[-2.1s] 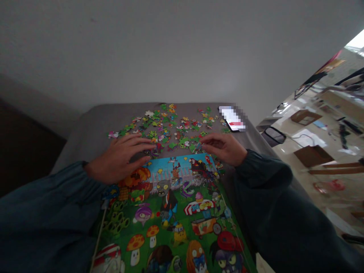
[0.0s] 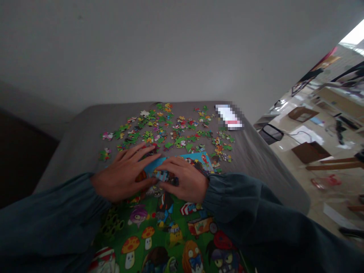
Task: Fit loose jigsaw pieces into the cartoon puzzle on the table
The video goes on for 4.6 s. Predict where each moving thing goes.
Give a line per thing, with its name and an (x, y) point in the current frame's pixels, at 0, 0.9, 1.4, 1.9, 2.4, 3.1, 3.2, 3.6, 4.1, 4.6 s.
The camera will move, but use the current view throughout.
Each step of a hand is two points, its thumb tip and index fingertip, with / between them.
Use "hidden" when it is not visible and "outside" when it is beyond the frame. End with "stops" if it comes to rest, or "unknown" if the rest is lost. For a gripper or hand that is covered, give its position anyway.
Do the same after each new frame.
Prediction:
grey-blue jigsaw piece: (161, 175) (157, 184) hidden hidden hidden hidden hidden hidden hidden hidden
left hand: (159, 181)/(160, 156) (143, 174)/(144, 146) unknown
right hand: (158, 183)/(154, 173) (158, 195)/(157, 184) (153, 219)/(149, 182) (158, 211)/(150, 184) (159, 207)/(151, 185) (160, 206)/(151, 185) (159, 206)/(151, 185) (157, 203)/(151, 185) stops

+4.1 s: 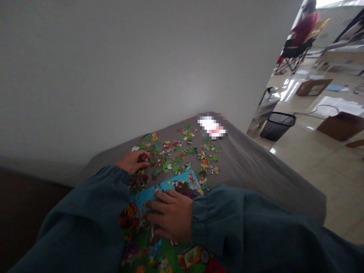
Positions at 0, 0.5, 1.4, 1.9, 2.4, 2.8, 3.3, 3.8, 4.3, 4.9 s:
green and purple jigsaw piece: hidden (142, 158) (151, 189) (157, 183) (152, 190) (155, 184) (154, 194) (151, 196) (161, 185) (152, 194)
green and purple jigsaw piece: hidden hidden hidden hidden (156, 150) (146, 149) (145, 189) (141, 190) (141, 195) (153, 205)
left hand: (150, 163)/(150, 157) (145, 162)/(145, 157) (148, 187)/(144, 182) (159, 184)/(163, 178) (159, 152)/(158, 146) (151, 149)/(151, 146) (144, 194)/(147, 181) (145, 195)/(141, 185) (146, 199)/(145, 186) (157, 211)/(160, 187)
right hand: (150, 237)/(146, 218) (150, 236)/(146, 218) (149, 204)/(155, 188) (156, 187)/(155, 184) (157, 189)/(153, 191) (158, 185)/(155, 185) (154, 195)/(157, 193) (147, 206)/(157, 196) (155, 190)/(155, 185) (154, 194)/(153, 196)

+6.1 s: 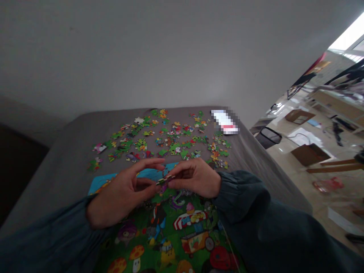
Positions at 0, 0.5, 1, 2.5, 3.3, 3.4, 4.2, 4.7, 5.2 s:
green and purple jigsaw piece: (159, 186) (159, 184) (158, 181) (157, 174) (159, 183) (159, 183) (159, 183) (159, 185) (158, 187)
left hand: (165, 185)/(164, 163) (164, 187)/(163, 163) (162, 183)/(161, 161) (163, 175)/(157, 159) (164, 187)/(165, 164) (164, 187)/(166, 164) (159, 185)/(170, 163) (160, 189)/(173, 163) (164, 191)/(168, 165)
right hand: (166, 189)/(165, 182) (166, 188)/(166, 176) (166, 187)/(166, 173) (168, 181)/(164, 163) (167, 187)/(159, 173) (167, 187)/(159, 172) (168, 186)/(163, 177) (167, 186)/(161, 176) (167, 191)/(163, 175)

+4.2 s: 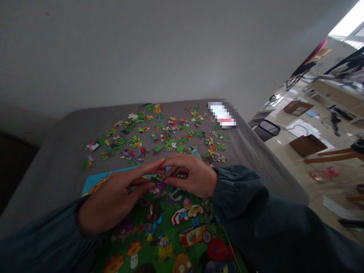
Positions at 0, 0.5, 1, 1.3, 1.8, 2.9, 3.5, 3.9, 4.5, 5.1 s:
green and purple jigsaw piece: (161, 181) (161, 183) (160, 185) (159, 186) (93, 127) (74, 125) (148, 158) (157, 167) (156, 169) (149, 189)
green and purple jigsaw piece: (154, 180) (154, 182) (153, 184) (152, 185) (74, 134) (59, 131) (135, 158) (145, 166) (143, 171) (137, 190)
green jigsaw piece with pink patch: (88, 162) (88, 162) (88, 162) (88, 162) (88, 162) (75, 149) (155, 172) (163, 171) (166, 169) (157, 189)
left hand: (154, 182)/(165, 159) (155, 186)/(167, 160) (158, 188)/(163, 161) (158, 186)/(162, 159) (83, 136)/(50, 105) (51, 130)/(41, 114) (141, 162)/(132, 139) (154, 171)/(143, 148) (155, 176)/(151, 158) (149, 194)/(155, 177)
right hand: (163, 183)/(158, 173) (163, 183)/(156, 173) (161, 188)/(157, 171) (160, 188)/(155, 168) (143, 208)/(134, 198) (83, 170)/(86, 170) (151, 184)/(161, 138) (151, 191)/(155, 175) (152, 183)/(160, 184) (148, 200)/(165, 201)

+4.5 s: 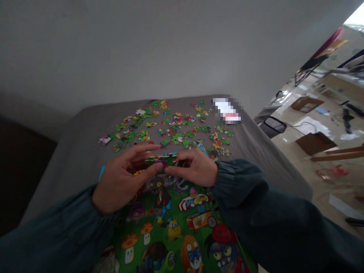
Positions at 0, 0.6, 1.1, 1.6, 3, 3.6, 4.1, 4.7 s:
green and purple jigsaw piece: (164, 160) (158, 178) (141, 201) (135, 211) (137, 212) hidden hidden hidden
green and purple jigsaw piece: (153, 161) (148, 178) (131, 201) (127, 214) (130, 216) hidden hidden hidden
green jigsaw piece with pink patch: (173, 160) (166, 177) (148, 200) hidden hidden hidden hidden hidden
left hand: (165, 164)/(160, 149) (159, 181)/(163, 167) (140, 203)/(153, 185) unknown
right hand: (161, 172)/(168, 174) (159, 186)/(173, 189) (155, 206)/(145, 186) (151, 248)/(134, 221) (147, 247)/(136, 220) (189, 137)/(183, 134) (182, 145)/(176, 137) (175, 145)/(172, 142)

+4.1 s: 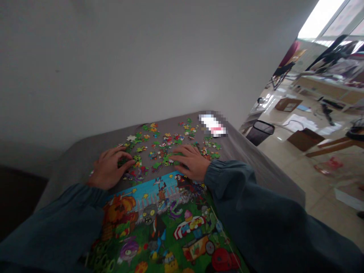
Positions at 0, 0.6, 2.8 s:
green patterned jigsaw piece: (131, 162) (128, 160) (153, 183)
left hand: (133, 159)/(131, 159) (131, 161)/(126, 161) (152, 185)/(151, 183)

